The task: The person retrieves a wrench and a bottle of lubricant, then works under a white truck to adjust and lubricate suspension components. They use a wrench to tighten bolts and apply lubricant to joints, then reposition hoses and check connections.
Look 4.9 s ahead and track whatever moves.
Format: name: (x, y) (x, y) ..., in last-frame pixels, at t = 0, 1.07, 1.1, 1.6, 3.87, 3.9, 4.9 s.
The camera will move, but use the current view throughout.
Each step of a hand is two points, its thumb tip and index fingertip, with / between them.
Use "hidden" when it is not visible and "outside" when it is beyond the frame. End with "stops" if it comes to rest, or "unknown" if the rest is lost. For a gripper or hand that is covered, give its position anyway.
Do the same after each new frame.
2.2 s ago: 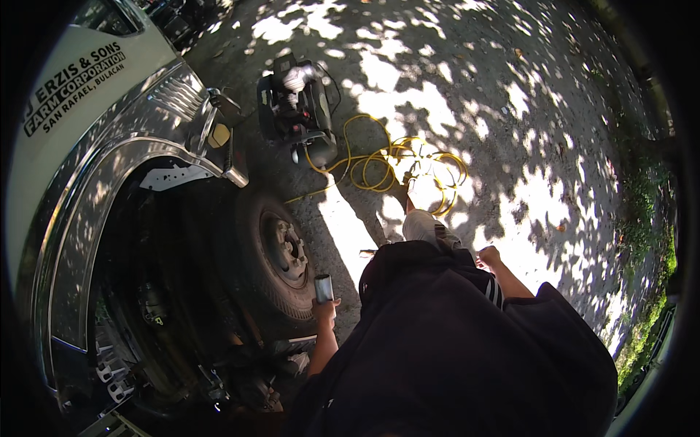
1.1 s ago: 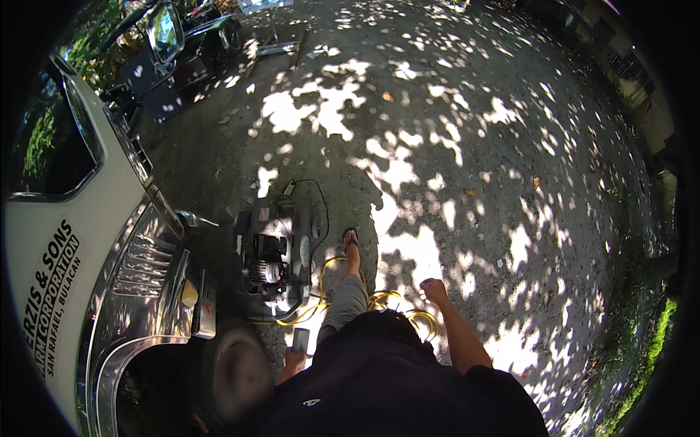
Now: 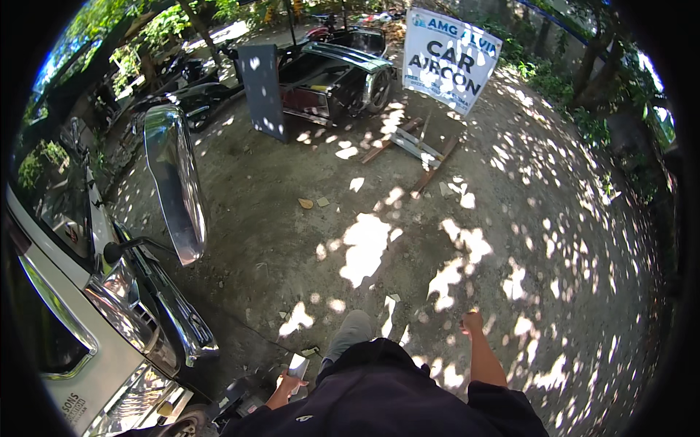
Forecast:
silver metal cylinder: (297, 367) (292, 220) (291, 220) (241, 196) (113, 181) (112, 179) (115, 128)
left hand: (309, 383)/(285, 370) (306, 222)/(292, 238) (305, 221)/(293, 239) (253, 196)/(246, 212) (117, 182)/(115, 189) (115, 180)/(113, 187) (117, 131)/(115, 133)
right hand: (462, 317)/(461, 320) (372, 154)/(373, 156) (362, 145)/(364, 147) (284, 126)/(286, 125) (135, 136)/(136, 137) (135, 136)/(136, 137) (136, 124)/(137, 125)

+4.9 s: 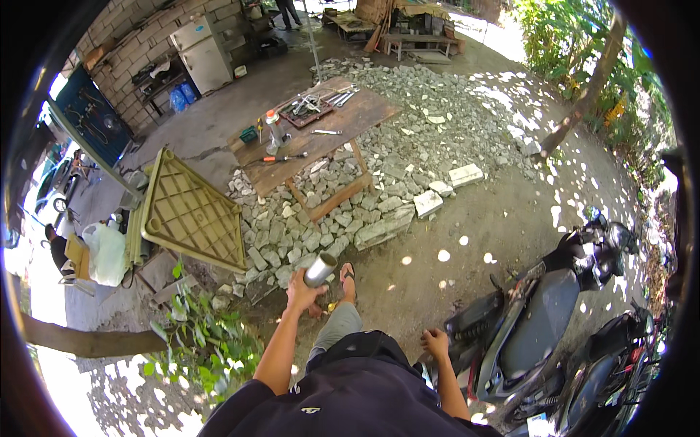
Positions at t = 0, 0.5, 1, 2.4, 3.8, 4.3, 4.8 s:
silver metal cylinder: (319, 270) (313, 152) (315, 152) (309, 136) hidden hidden hidden
gray rubber hose with metal end fittings: hidden (314, 97) (314, 97) (300, 77) (304, 436) outside outside
left hand: (325, 289)/(307, 271) (312, 170)/(303, 156) (312, 168)/(305, 156) (373, 266)/(356, 276) outside outside outside
right hand: (425, 331)/(424, 333) (435, 301)/(434, 305) (417, 186)/(420, 189) (316, 76)/(314, 75) (246, 360)/(243, 357) outside outside

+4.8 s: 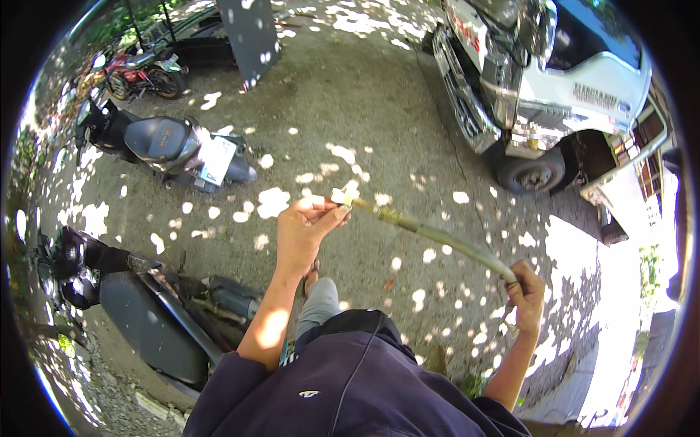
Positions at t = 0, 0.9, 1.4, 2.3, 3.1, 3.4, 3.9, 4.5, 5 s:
gray rubber hose with metal end fittings: (451, 240) (398, 60) (374, 36) outside outside outside outside outside outside
left hand: (338, 209)/(339, 206) (325, 55)/(321, 56) (309, 40)/(303, 41) outside outside outside outside outside outside
right hand: (506, 282)/(507, 279) (450, 78)/(448, 86) (409, 38)/(410, 42) outside outside outside outside outside outside

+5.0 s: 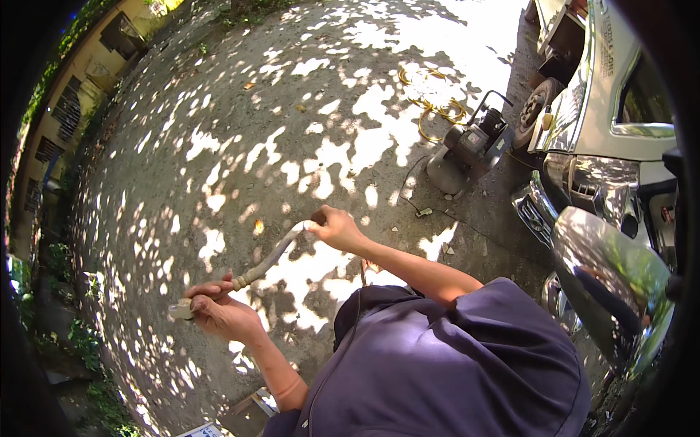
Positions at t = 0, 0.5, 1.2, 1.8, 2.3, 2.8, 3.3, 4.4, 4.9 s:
gray rubber hose with metal end fittings: (293, 234) (290, 93) (392, 25) (399, 2) (456, 5) (496, 17) (527, 27) (509, 51) (560, 95)
left hand: (193, 294)/(204, 283) (279, 95)/(273, 87) (346, 11)/(348, 14) outside outside outside (540, 9)/(541, 13) (519, 67)/(519, 70) (564, 99)/(566, 100)
right hand: (304, 223)/(311, 222) (305, 77)/(298, 88) (418, 38)/(408, 34) (421, 4)/(414, 2) (489, 34)/(484, 28) (525, 50)/(519, 44) (504, 76)/(502, 78) (451, 60)/(451, 60) (479, 98)/(474, 99)

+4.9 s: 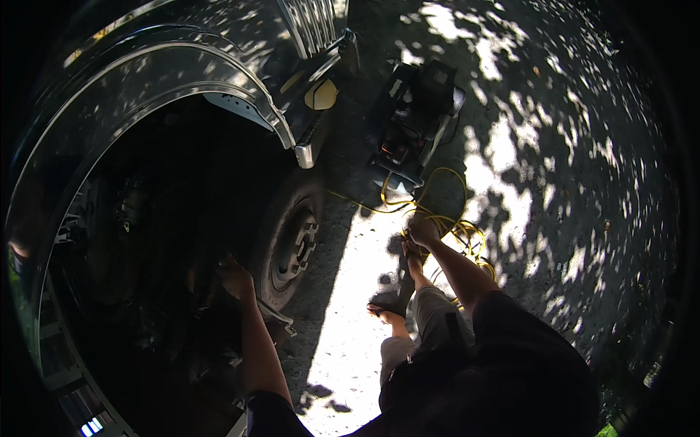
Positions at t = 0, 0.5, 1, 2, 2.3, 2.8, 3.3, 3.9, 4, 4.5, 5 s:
gray rubber hose with metal end fittings: (235, 273) (227, 276) (229, 278) (225, 275) (224, 274) (225, 275) (224, 277) (222, 275) (218, 276) (222, 278) (225, 276)
right hand: (409, 228)/(415, 227) (391, 177)/(396, 174) (401, 186)/(405, 176) (400, 179)/(405, 170) (401, 181)/(406, 171) (404, 177)/(409, 170) (403, 175)/(409, 168) (397, 176)/(403, 170) (396, 176)/(402, 170) (395, 179)/(400, 174) (399, 184)/(404, 179)

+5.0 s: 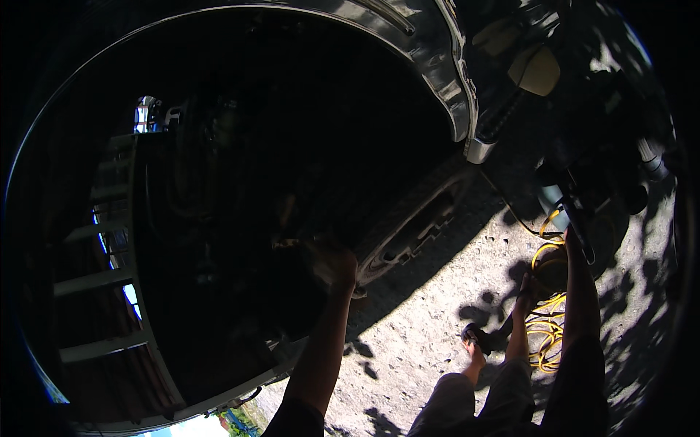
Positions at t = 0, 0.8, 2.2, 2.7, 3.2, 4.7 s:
gray rubber hose with metal end fittings: (312, 251) (332, 238) (346, 274) (330, 271) (335, 275) (339, 278)
long yellow air hose: (547, 306) (547, 306) (547, 306) (547, 306) (370, 64) (362, 71)
left hand: (330, 229)/(311, 234) (335, 219)/(326, 227) (356, 263)/(347, 257) (340, 258)/(340, 256) (343, 263)/(345, 261) (345, 267)/(349, 266)
right hand: (558, 209)/(566, 206) (547, 299)/(555, 304) (311, 25)/(316, 16) (322, 23)/(326, 20) (315, 29)/(321, 29) (311, 35)/(315, 23)

